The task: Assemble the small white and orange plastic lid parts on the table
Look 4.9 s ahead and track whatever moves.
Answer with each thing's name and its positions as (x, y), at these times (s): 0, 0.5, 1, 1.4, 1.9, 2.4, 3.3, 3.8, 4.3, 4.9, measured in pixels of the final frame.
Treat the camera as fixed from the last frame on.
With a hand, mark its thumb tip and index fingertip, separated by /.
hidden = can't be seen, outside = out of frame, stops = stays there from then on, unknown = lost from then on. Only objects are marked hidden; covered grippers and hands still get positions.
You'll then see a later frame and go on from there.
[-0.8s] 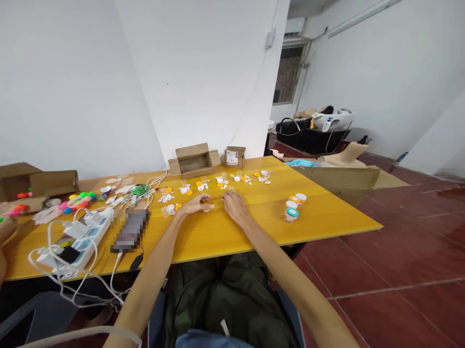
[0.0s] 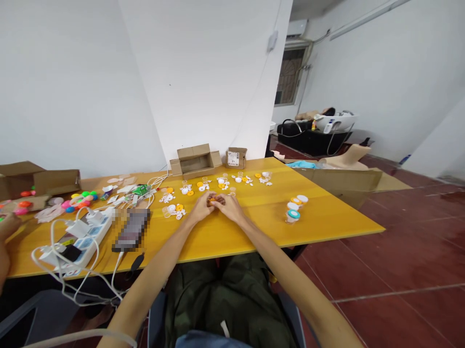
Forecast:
left hand: (214, 207)/(218, 196) (215, 205)/(215, 196) (218, 204)/(215, 196) (220, 205)/(215, 197) (218, 207)/(215, 197) (218, 207)/(214, 196) (212, 202)/(208, 193) (215, 203)/(211, 193) (218, 206)/(217, 196) (218, 206)/(217, 196)

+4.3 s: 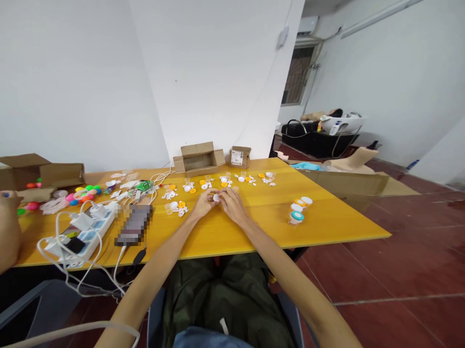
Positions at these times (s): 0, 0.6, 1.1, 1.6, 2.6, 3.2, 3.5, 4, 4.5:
white round lid insert: (216, 197) (216, 198) (209, 193) (215, 197) hidden (212, 194) stops
left hand: (220, 204)/(219, 194) (220, 204)/(219, 194) (213, 198)/(210, 190) (219, 204)/(218, 193) (220, 207)/(223, 196) (214, 200)/(214, 191) (213, 200)/(213, 191) (210, 197)/(208, 189) (211, 199)/(209, 190)
right hand: (220, 198)/(214, 199) (220, 199)/(216, 200) (218, 205)/(218, 207) (219, 198)/(213, 199) (217, 200)/(214, 202) (223, 201)/(219, 204) (222, 200)/(218, 204) (187, 246)/(186, 242) (207, 226)/(201, 230)

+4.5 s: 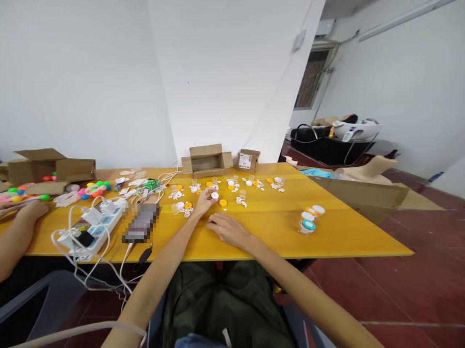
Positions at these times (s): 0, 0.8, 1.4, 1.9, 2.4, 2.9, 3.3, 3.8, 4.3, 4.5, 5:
white round lid insert: (215, 195) (216, 196) (219, 198) (225, 201) (224, 202) (225, 201) (226, 202) stops
left hand: (217, 201)/(216, 191) (219, 202)/(218, 193) (221, 204)/(221, 194) (225, 208)/(228, 197) (226, 208)/(230, 198) (228, 206)/(229, 197) (230, 206)/(229, 196) stops
right hand: (212, 228)/(206, 231) (228, 206)/(225, 207) (228, 204)/(225, 205) (228, 201)/(223, 202) (227, 203)/(222, 206) (224, 203)/(220, 203) (223, 202)/(222, 204) (225, 197)/(225, 203) stops

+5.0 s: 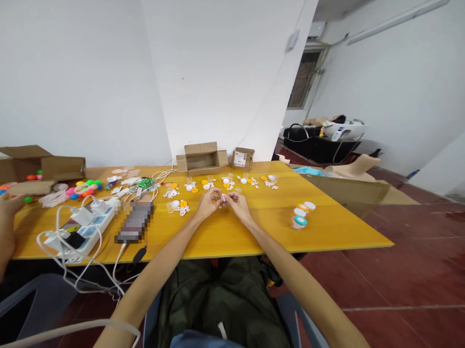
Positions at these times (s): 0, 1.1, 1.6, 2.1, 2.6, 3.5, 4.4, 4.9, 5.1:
left hand: (224, 201)/(222, 194) (224, 202)/(223, 197) (225, 203)/(221, 196) (217, 198)/(215, 191) (215, 196)/(211, 190) (227, 202)/(223, 197) (222, 203)/(223, 203) (224, 208)/(226, 210) (223, 208)/(226, 208)
right hand: (222, 195)/(223, 199) (222, 196)/(220, 199) (223, 194)/(222, 199) (225, 195)/(222, 197) (226, 200)/(223, 203) (221, 199)/(219, 203) (227, 201)/(225, 204) (228, 201)/(225, 205) (231, 199)/(227, 202)

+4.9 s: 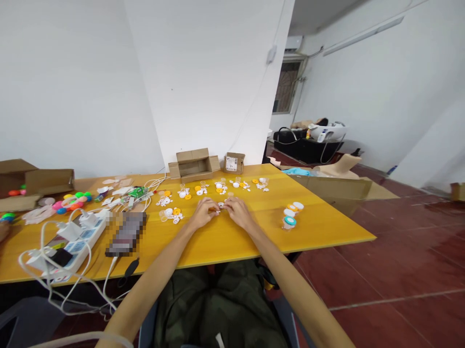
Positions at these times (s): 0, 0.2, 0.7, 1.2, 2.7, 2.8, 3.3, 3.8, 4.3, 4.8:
orange plastic lid: (212, 206) (212, 206) (212, 206) (212, 206) (218, 204) (220, 204) (219, 205) (221, 203) (236, 199) hidden
left hand: (219, 214)/(220, 215) (218, 213)/(220, 213) (216, 213)/(218, 213) (209, 204)/(212, 199) (204, 202)/(208, 200) (203, 201)/(207, 199) (203, 198)/(207, 198) (209, 203)/(210, 206) (211, 205)/(213, 207) (215, 208)/(217, 204)
right hand: (222, 206)/(219, 210) (224, 204)/(221, 207) (224, 206)/(222, 211) (224, 202)/(223, 201) (210, 207)/(213, 202) (210, 207)/(214, 199) (209, 209)/(215, 202) (216, 203)/(219, 202) (230, 200)/(234, 200) (227, 202)/(228, 199)

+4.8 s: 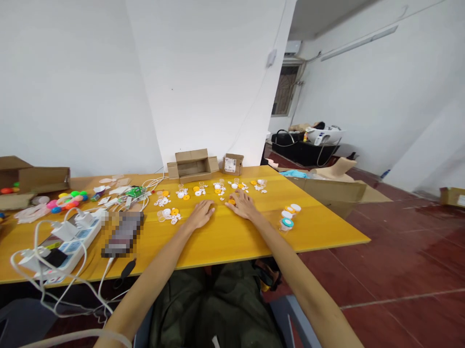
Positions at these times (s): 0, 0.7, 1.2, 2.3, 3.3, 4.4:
right hand: (225, 203)/(227, 200) (221, 205)/(220, 203) (234, 201)/(235, 199) (264, 193)/(265, 194) (245, 195)/(248, 191) (236, 202)/(241, 204)

